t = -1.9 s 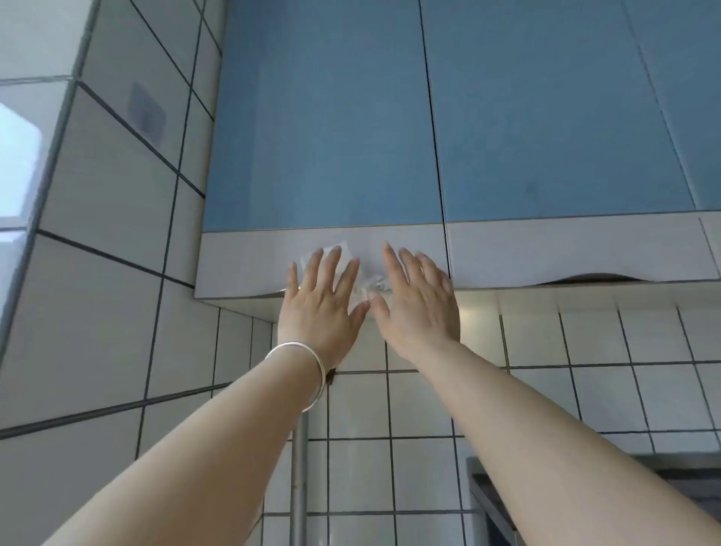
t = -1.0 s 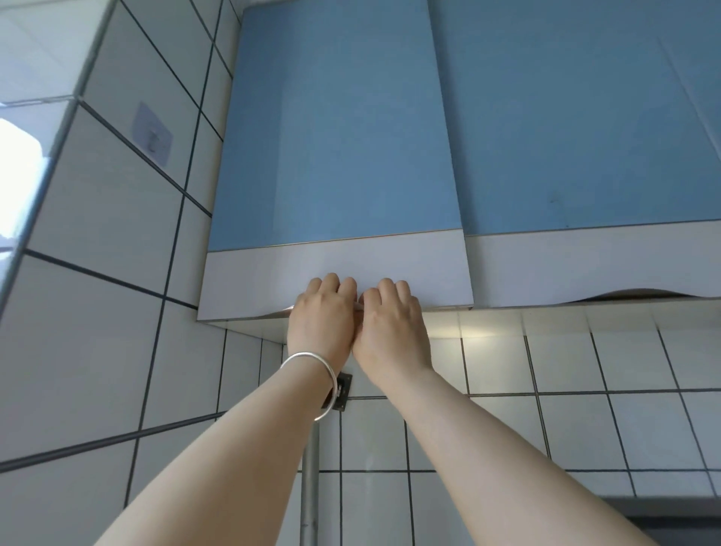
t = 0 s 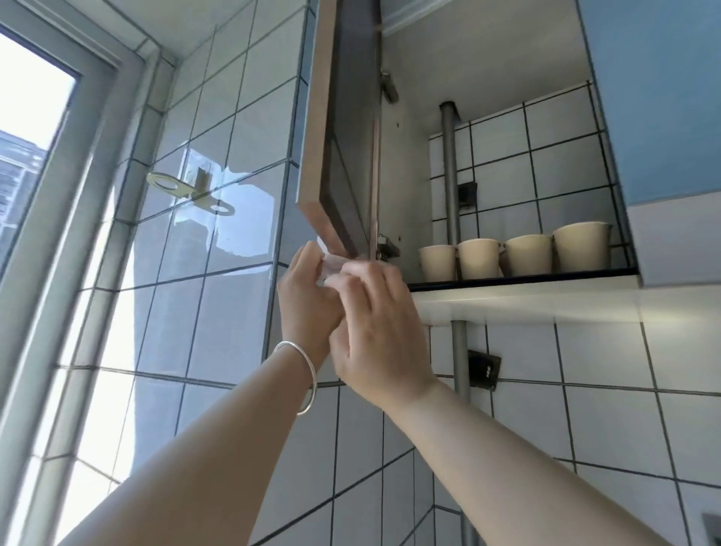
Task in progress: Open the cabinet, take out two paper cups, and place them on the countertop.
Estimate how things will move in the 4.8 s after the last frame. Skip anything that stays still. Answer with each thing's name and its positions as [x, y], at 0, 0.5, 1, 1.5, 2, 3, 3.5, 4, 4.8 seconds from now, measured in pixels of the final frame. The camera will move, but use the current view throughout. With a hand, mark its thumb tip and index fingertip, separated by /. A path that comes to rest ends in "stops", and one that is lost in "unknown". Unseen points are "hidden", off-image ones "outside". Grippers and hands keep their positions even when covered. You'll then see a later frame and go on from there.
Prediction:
blue cabinet door: [344, 113] [295, 121] [280, 136] [297, 190] stops
brown paper cup: [438, 263] [438, 263] [438, 263] [438, 263] [438, 263] [427, 225] [13, 500] hidden hidden
brown paper cup: [479, 259] [479, 259] [479, 259] [479, 259] [479, 259] [478, 235] [399, 438] hidden hidden
left hand: [338, 272]/[327, 284] [299, 258]/[298, 270] [281, 254]/[277, 272] [395, 292]/[389, 285] [442, 262]/[418, 254] [443, 216]/[418, 208] unknown
right hand: [353, 315]/[333, 281] [303, 303]/[302, 255] [289, 301]/[286, 258] [407, 291]/[397, 278] [508, 255]/[511, 268] [451, 212]/[481, 222] [355, 397]/[378, 397] unknown

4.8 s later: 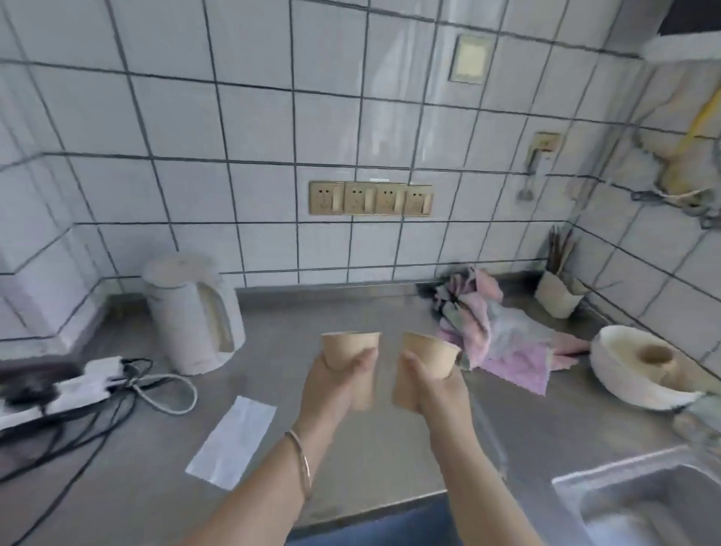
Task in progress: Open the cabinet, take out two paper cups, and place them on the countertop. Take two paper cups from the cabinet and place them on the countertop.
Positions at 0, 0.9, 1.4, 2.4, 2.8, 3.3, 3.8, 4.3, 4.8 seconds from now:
brown paper cup: [351, 366] [283, 300] [274, 304] stops
brown paper cup: [424, 368] [317, 291] [308, 298] stops
left hand: [377, 349]/[364, 357] [300, 299]/[282, 296] [288, 307]/[270, 304] [373, 335]/[374, 331] [546, 465]/[552, 463] unknown
right hand: [400, 351]/[411, 356] [304, 297]/[317, 284] [297, 306]/[308, 294] [394, 340]/[395, 338] [580, 504]/[581, 495] unknown

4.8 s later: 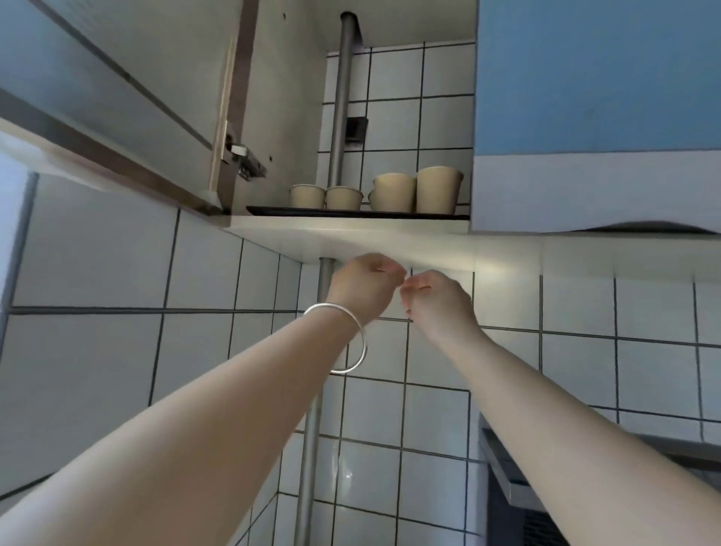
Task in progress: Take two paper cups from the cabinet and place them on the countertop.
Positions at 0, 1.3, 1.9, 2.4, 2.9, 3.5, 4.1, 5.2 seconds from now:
brown paper cup: [393, 193] [389, 169] [252, 202] hidden hidden hidden hidden hidden
brown paper cup: [438, 190] [433, 166] [314, 209] hidden hidden hidden hidden hidden
left hand: [398, 270]/[410, 273] [404, 139]/[376, 150] [279, 169]/[260, 173] unknown
right hand: [405, 287]/[397, 283] [412, 154]/[439, 153] [279, 168]/[315, 183] unknown

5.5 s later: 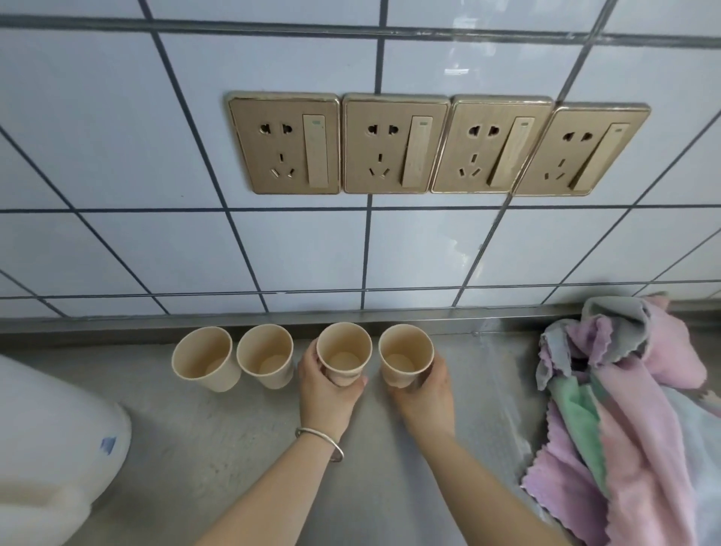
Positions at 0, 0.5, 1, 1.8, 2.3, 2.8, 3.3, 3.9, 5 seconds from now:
left hand: [371, 379]/[328, 341] [375, 461]/[372, 433] unknown
right hand: [385, 380]/[419, 355] [464, 505]/[497, 480] unknown

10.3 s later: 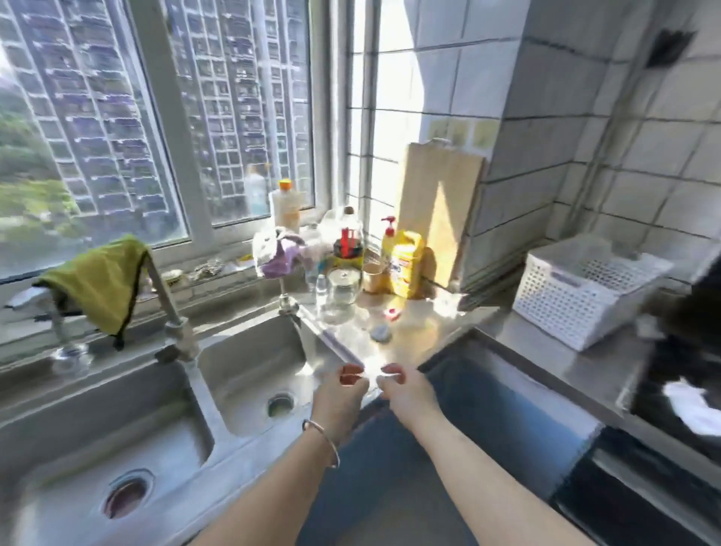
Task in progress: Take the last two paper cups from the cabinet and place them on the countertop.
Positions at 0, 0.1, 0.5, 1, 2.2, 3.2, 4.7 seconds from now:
brown paper cup: hidden hidden outside outside outside outside [521, 113]
brown paper cup: hidden hidden outside outside outside outside [555, 116]
left hand: [369, 382]/[364, 373] [425, 354]/[421, 348] [538, 238]/[539, 233] [639, 89]/[644, 85] outside outside [541, 97]/[507, 89]
right hand: [379, 374]/[378, 368] [433, 349]/[431, 345] [546, 239]/[542, 236] [654, 92]/[645, 91] outside outside [540, 99]/[559, 93]

